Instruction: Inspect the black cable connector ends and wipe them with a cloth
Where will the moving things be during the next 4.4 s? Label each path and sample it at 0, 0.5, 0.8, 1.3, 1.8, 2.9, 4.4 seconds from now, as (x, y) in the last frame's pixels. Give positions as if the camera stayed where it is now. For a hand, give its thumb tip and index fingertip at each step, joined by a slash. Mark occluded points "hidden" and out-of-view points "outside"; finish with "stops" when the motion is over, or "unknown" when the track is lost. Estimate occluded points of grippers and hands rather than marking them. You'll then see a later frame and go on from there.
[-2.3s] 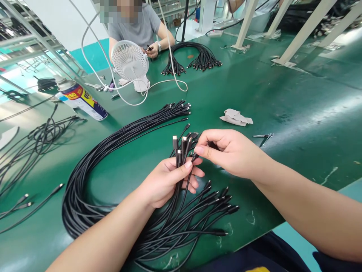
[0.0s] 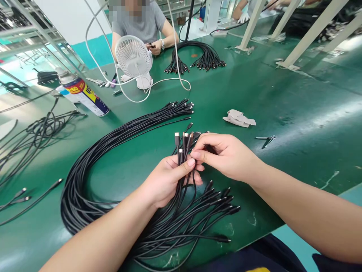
left hand: (199, 160)/(201, 165) (197, 160)/(197, 159) (198, 159)/(195, 163) (199, 160)/(195, 164) (198, 159)/(195, 162) (205, 166)/(199, 172) (203, 161)/(199, 169)
right hand: (191, 153)/(197, 159) (205, 153)/(197, 156) (203, 156)/(196, 155) (202, 156)/(196, 155) (205, 154)/(194, 152) (198, 157)/(201, 167) (198, 153)/(201, 161)

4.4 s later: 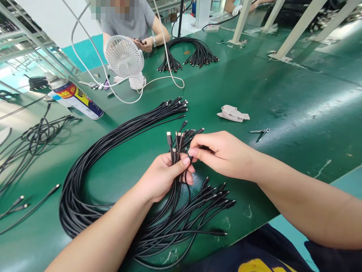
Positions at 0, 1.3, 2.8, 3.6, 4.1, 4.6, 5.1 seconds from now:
bunch of black USB cables: (176, 156) (166, 158) (168, 156) (170, 158) (169, 158) stops
black pen: (206, 148) (246, 150) (256, 148) (204, 151) (233, 139) (246, 122) (223, 149)
left hand: (196, 159)/(193, 167) (198, 162)/(178, 162) (194, 160)/(177, 161) (197, 167)/(180, 162) (196, 163)/(180, 163) stops
right hand: (191, 151)/(194, 159) (194, 157)/(187, 153) (200, 154)/(186, 148) (194, 152)/(190, 157) (205, 151)/(232, 154) (222, 111)/(218, 91) (211, 131)/(202, 137)

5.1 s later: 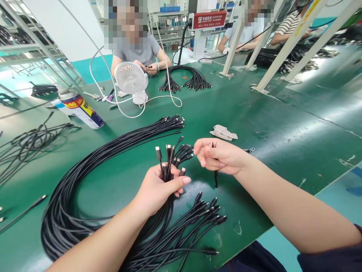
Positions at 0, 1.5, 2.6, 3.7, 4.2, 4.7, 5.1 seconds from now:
bunch of black USB cables: (166, 173) (177, 174) (180, 173) (174, 173) (170, 169) stops
black pen: (215, 165) (206, 158) (211, 157) (207, 164) (204, 155) (215, 157) (225, 159)
left hand: (193, 177)/(176, 177) (193, 173)/(200, 180) (195, 179)/(199, 183) (191, 176)/(193, 179) (185, 168)/(187, 172) (186, 168)/(187, 173) (188, 171)/(187, 178)
right hand: (205, 148)/(198, 153) (188, 165)/(180, 154) (196, 167)/(192, 161) (189, 171)/(195, 176) (193, 161)/(192, 159) (195, 166)/(188, 168) (196, 167)/(188, 166)

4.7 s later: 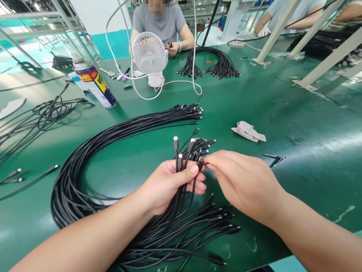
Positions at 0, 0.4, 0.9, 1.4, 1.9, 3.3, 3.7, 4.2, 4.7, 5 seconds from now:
black pen: (245, 159) (261, 163) (285, 171) (281, 171) (287, 167) (234, 165) (233, 165) (232, 164) stops
left hand: (204, 165)/(202, 171) (205, 169)/(202, 176) (209, 170)/(201, 178) (207, 170)/(201, 177) (206, 170)/(201, 175) (203, 167)/(205, 166) (209, 172)/(199, 172) (209, 175)/(193, 172) (212, 183)/(197, 178) (209, 176)/(194, 172)
right hand: (215, 164)/(205, 165) (217, 166)/(205, 163) (217, 166)/(206, 164) (218, 166)/(204, 162) (218, 166)/(202, 158) (218, 166)/(212, 163) (217, 166)/(204, 164) (212, 167)/(201, 161) (210, 159)/(215, 171) (213, 156)/(219, 162)

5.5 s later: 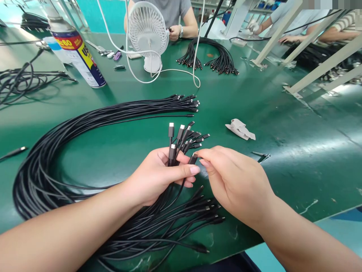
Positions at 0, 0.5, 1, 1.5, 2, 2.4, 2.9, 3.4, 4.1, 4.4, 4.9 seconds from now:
bunch of black USB cables: (174, 154) (172, 155) (173, 155) (173, 154) (180, 160) stops
black pen: (239, 160) (254, 167) (272, 174) (240, 166) (216, 159) (221, 154) (216, 160) (221, 159) stops
left hand: (202, 171)/(186, 165) (200, 169)/(184, 164) (200, 169)/(184, 163) (200, 168)/(183, 161) (206, 178)/(192, 172) (204, 176)/(190, 168) (203, 175)/(191, 168) (205, 176)/(191, 168) stops
right hand: (206, 161)/(197, 159) (205, 161)/(196, 155) (207, 162)/(195, 152) (210, 162)/(196, 149) (200, 158)/(200, 168) (205, 153)/(200, 156) (203, 159)/(199, 164) (202, 159)/(201, 165) (204, 162)/(201, 167) (203, 161)/(201, 168) (205, 161)/(200, 165)

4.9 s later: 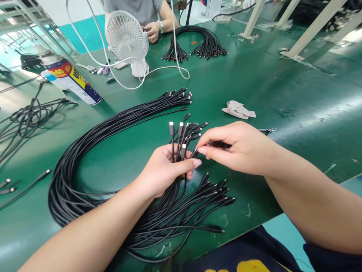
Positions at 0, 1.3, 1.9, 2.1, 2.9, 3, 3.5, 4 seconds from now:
bunch of black USB cables: (179, 154) (177, 151) (183, 152) (183, 152) (178, 146) stops
black pen: (219, 144) (215, 141) (212, 142) (210, 144) hidden hidden hidden (267, 150)
left hand: (206, 163)/(192, 158) (201, 157)/(192, 153) (207, 167)/(200, 158) (203, 163)/(200, 163) (193, 150)/(195, 153) (193, 150)/(195, 156) (193, 150)/(193, 158) (193, 150)/(190, 158)
right hand: (202, 149)/(199, 154) (200, 145)/(212, 155) (191, 149)/(193, 149) (190, 153)/(194, 157) (204, 148)/(192, 147) (203, 148)/(192, 148) (204, 149)/(192, 148) (205, 149)/(190, 141)

